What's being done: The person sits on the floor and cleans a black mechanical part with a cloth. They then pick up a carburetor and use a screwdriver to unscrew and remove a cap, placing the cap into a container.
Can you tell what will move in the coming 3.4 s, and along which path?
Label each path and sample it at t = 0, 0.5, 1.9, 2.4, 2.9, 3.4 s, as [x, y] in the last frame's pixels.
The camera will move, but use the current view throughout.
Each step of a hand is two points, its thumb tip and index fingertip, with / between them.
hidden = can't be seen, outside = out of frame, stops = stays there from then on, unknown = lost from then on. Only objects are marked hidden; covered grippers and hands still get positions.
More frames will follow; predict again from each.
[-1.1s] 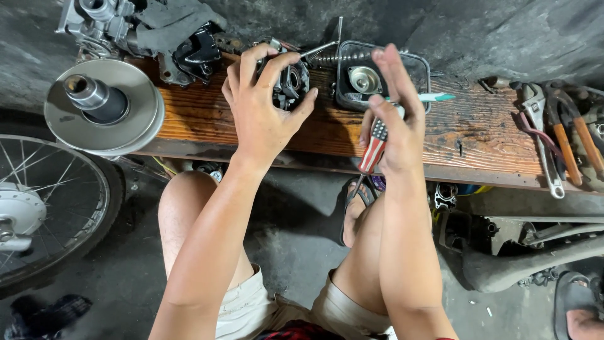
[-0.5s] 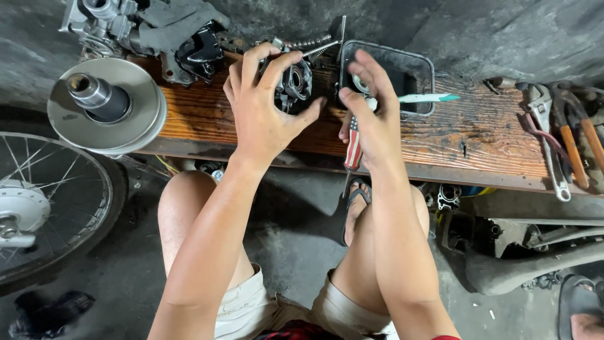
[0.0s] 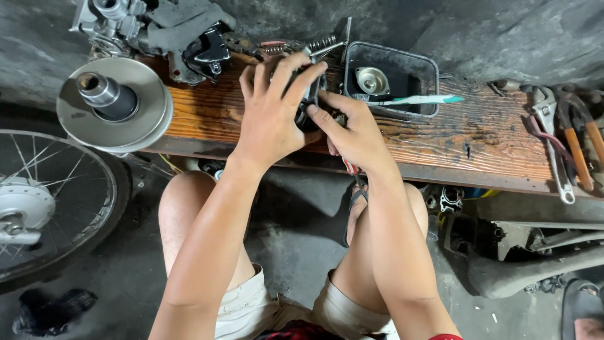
metal carburetor: [304, 94] [303, 93] [306, 101] [313, 106] [309, 97] [315, 91]
screwdriver with stars-and-stripes handle: [350, 164] [370, 151] [410, 154] [377, 172] [386, 138] [400, 129]
black diaphragm slide with needle: [314, 93] [342, 95] [377, 82] stops
left hand: [294, 114]/[319, 66] [322, 125]/[316, 64] [329, 134]/[305, 73] [280, 88]/[299, 69] [271, 70]/[298, 61] [307, 85]/[288, 53]
right hand: [310, 109]/[305, 99] [354, 95]/[356, 97] [446, 109]/[443, 108] [370, 125]/[384, 98] [409, 112]/[413, 86] [455, 96]/[434, 97]

